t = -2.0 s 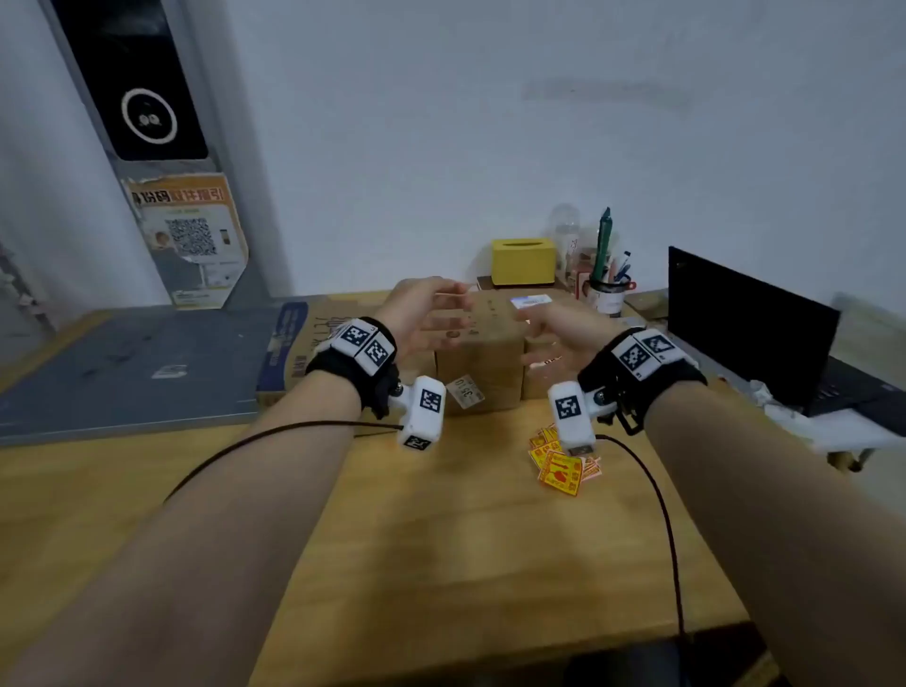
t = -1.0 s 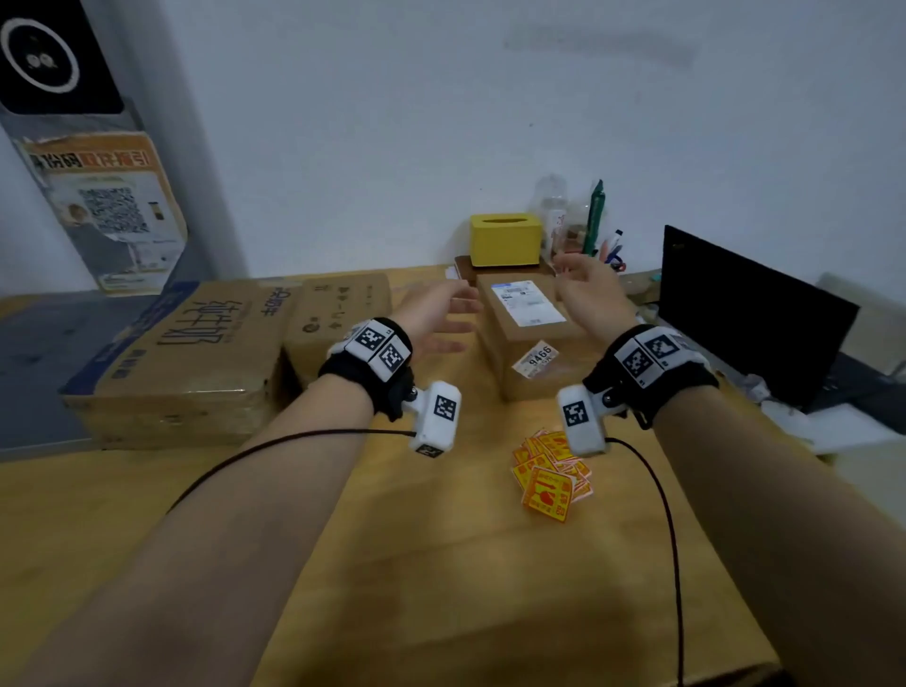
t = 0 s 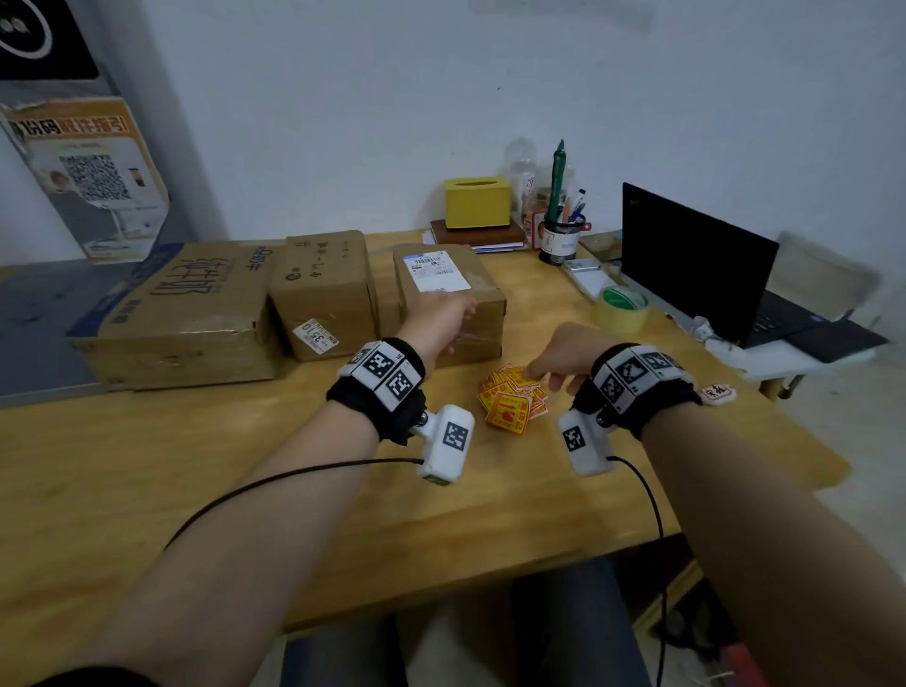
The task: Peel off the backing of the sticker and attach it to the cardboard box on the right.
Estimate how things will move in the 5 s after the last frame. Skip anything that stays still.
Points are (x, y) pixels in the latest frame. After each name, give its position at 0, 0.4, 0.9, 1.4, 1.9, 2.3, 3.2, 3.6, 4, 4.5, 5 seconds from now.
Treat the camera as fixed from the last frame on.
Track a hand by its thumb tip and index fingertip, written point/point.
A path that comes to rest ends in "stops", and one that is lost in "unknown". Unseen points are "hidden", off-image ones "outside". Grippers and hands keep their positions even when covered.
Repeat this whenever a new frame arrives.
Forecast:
yellow and red fragile sticker: (508, 412) (509, 412) (482, 269) (435, 210) (433, 218) (437, 203) (448, 200) (449, 199) (439, 214) (429, 213) (419, 225)
white sticker backing paper: hidden hidden hidden hidden hidden hidden hidden hidden (447, 211) (453, 211) (499, 235)
left hand: (468, 309)/(474, 306) (484, 336)/(499, 329) (469, 250)/(485, 253) (435, 213)/(444, 218) (432, 223)/(438, 220) (442, 214)/(448, 212) (438, 212)/(444, 204) (442, 209)/(446, 204) (428, 208)/(434, 208) (412, 209)/(420, 210) (411, 220)/(419, 220)
right hand: (520, 376)/(543, 380) (521, 406)/(549, 413) (498, 262)/(503, 272) (452, 214)/(450, 222) (444, 221)/(442, 225) (454, 215)/(452, 218) (453, 211)/(450, 212) (453, 211)/(450, 212) (457, 210)/(455, 214) (475, 209)/(472, 215) (508, 218)/(504, 230)

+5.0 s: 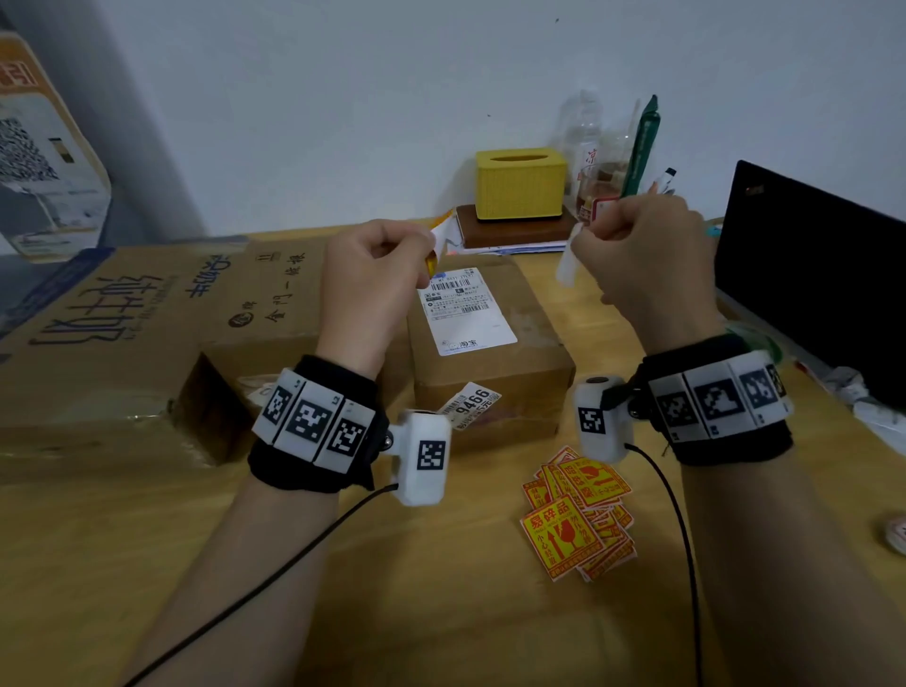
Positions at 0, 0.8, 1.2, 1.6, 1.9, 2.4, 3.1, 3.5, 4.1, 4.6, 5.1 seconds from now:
yellow and red fragile sticker: (439, 241) (469, 263) (483, 263) (505, 284) (487, 268) (488, 307) (489, 332) stops
left hand: (425, 236)/(437, 238) (447, 249)/(456, 237) (471, 259)/(471, 243) (495, 279)/(489, 256) (461, 247)/(472, 262) (467, 291)/(467, 309) (480, 319)/(468, 323) (481, 325)/(467, 326) stops
right hand: (585, 231)/(578, 250) (471, 294)/(488, 271) (482, 286)/(492, 271) (513, 274)/(503, 271) (508, 263)/(508, 244) (500, 291)/(519, 312) (497, 322)/(521, 338) (496, 327)/(523, 342) (493, 331)/(515, 337) (500, 322)/(518, 331) (493, 304)/(519, 333)

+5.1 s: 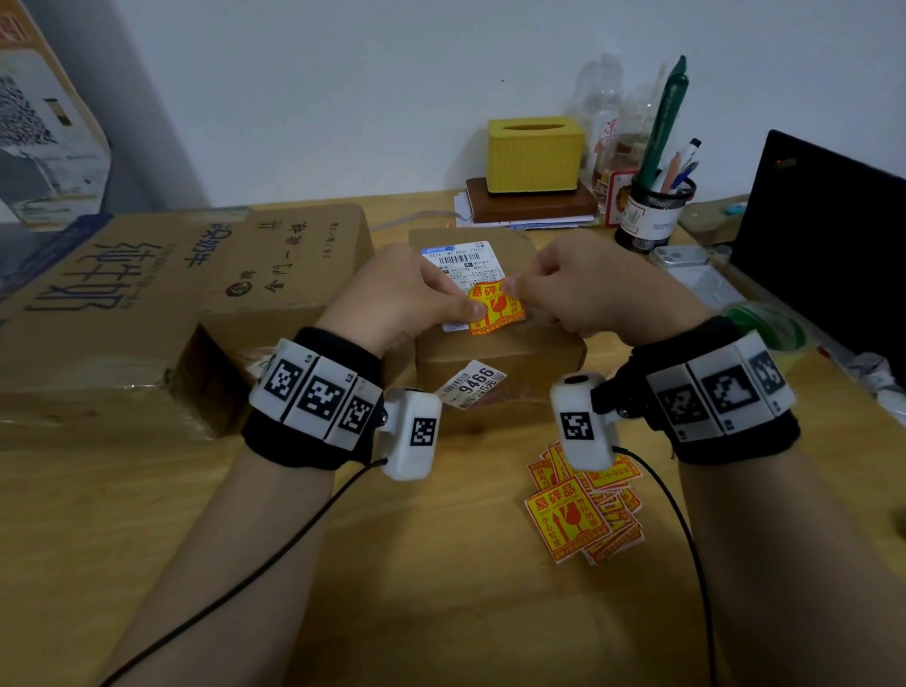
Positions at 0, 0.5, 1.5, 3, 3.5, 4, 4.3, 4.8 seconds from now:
left hand: (488, 304)/(475, 304) (489, 314)/(474, 311) (481, 312)/(447, 303) (433, 262)/(468, 309) (432, 255)/(443, 282) (455, 263)/(469, 294) (440, 254)/(460, 295) (440, 285)/(430, 296)
right hand: (502, 277)/(529, 309) (497, 306)/(522, 310) (496, 318)/(498, 317) (483, 290)/(496, 293) (500, 303)/(510, 311) (526, 300)/(537, 319) (524, 303)/(544, 327) (561, 320)/(556, 309)

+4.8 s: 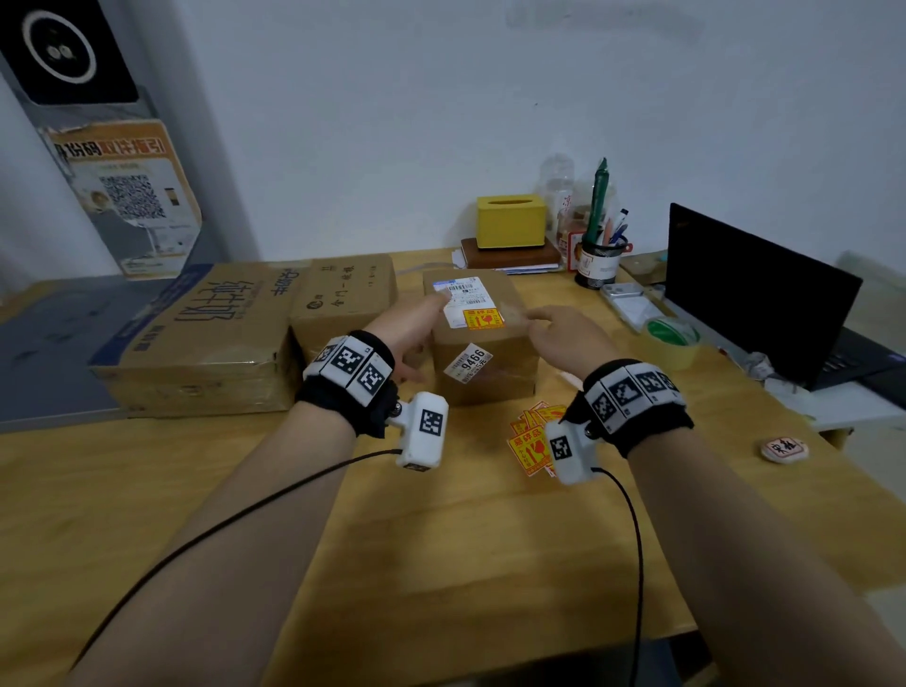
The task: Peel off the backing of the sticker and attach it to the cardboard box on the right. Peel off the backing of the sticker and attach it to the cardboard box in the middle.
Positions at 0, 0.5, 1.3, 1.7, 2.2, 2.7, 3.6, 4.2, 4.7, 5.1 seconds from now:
small cardboard box with white shipping label: (481, 334) (507, 304) (518, 288) stops
cardboard box with black Chinese characters: (341, 306) (341, 306) (362, 315) (331, 322) (376, 362) stops
yellow and red fragile sticker: (483, 319) (509, 288) (518, 276) stops
yellow and red fragile sticker: (529, 450) (529, 450) (529, 450) (529, 450) (529, 450) (529, 450) (533, 460) (515, 435) (436, 372) (427, 373)
left hand: (449, 295)/(441, 308) (469, 268)/(482, 275) (366, 250)/(387, 238) (326, 291)/(327, 287) (382, 332)/(382, 330) (415, 303)/(429, 301) (452, 320)/(475, 317) (439, 322)/(458, 317) (414, 383)/(419, 396) (387, 379)/(400, 384)
right hand: (524, 317)/(523, 316) (549, 306)/(552, 296) (454, 291)/(447, 293) (362, 293)/(378, 299) (402, 325)/(412, 335) (489, 370)/(506, 369) (523, 462)/(539, 440) (510, 433)/(517, 427) (448, 363)/(457, 355) (438, 367)/(446, 357)

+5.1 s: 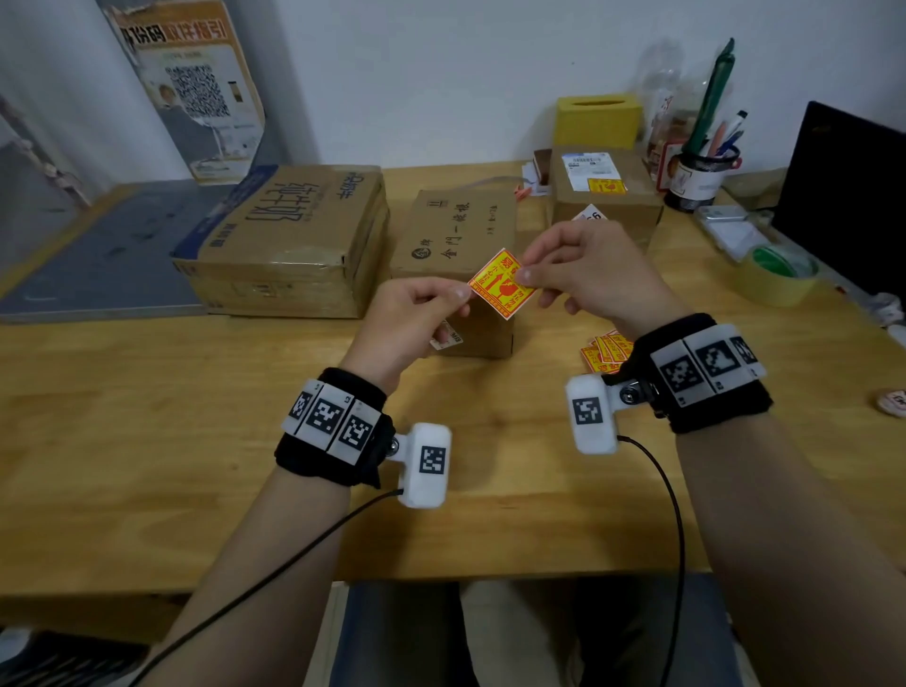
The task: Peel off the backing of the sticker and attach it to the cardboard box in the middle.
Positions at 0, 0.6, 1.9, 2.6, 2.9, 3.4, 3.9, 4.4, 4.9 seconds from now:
yellow and red fragile sticker: (504, 283) (503, 288) (517, 330) (515, 330) (514, 331) (515, 334) (521, 338) (516, 334) (515, 333)
left hand: (461, 286)/(474, 293) (459, 285)/(473, 286) (498, 306)/(512, 317) (501, 300)/(516, 315) (498, 300)/(514, 315) (498, 306)/(515, 315) (506, 311)/(520, 319) (500, 315)/(518, 328) (508, 324)/(523, 336)
right hand: (516, 278)/(526, 267) (516, 283)/(523, 274) (513, 299)/(517, 316) (506, 317)/(506, 314) (507, 318)/(507, 315) (510, 320)/(512, 319) (518, 325)/(519, 324) stops

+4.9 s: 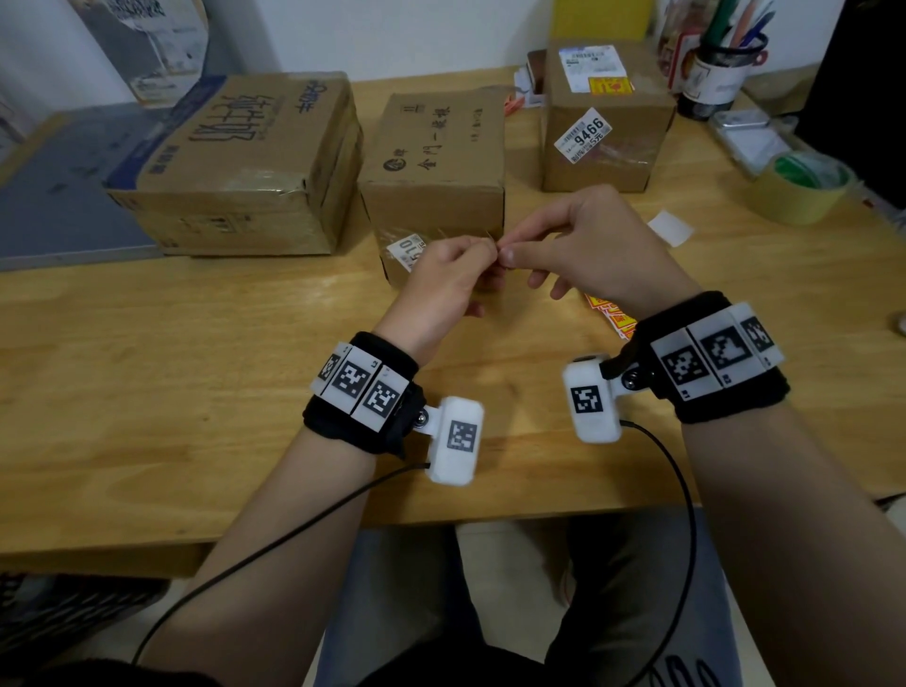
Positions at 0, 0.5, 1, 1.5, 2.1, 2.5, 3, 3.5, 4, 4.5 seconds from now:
yellow and red fragile sticker: (501, 259) (507, 248) (494, 246) (490, 245) (479, 232) (479, 233) (485, 231) (485, 222) (488, 226) (496, 235)
left hand: (493, 250)/(510, 264) (486, 256)/(476, 238) (483, 246)/(474, 231) (478, 250)/(464, 243) (474, 245)/(489, 230) (477, 245)/(488, 230) (486, 253)/(495, 239) (491, 246)/(495, 239) (487, 246)/(491, 239) (492, 254)/(493, 251)
right hand: (502, 254)/(499, 252) (518, 244)/(525, 243) (514, 247)/(511, 257) (519, 243)/(513, 252) (512, 246)/(508, 255) (507, 253)/(503, 260) (506, 242)/(505, 251) (507, 239)/(502, 252) (507, 239)/(502, 250) (508, 249)/(502, 261)

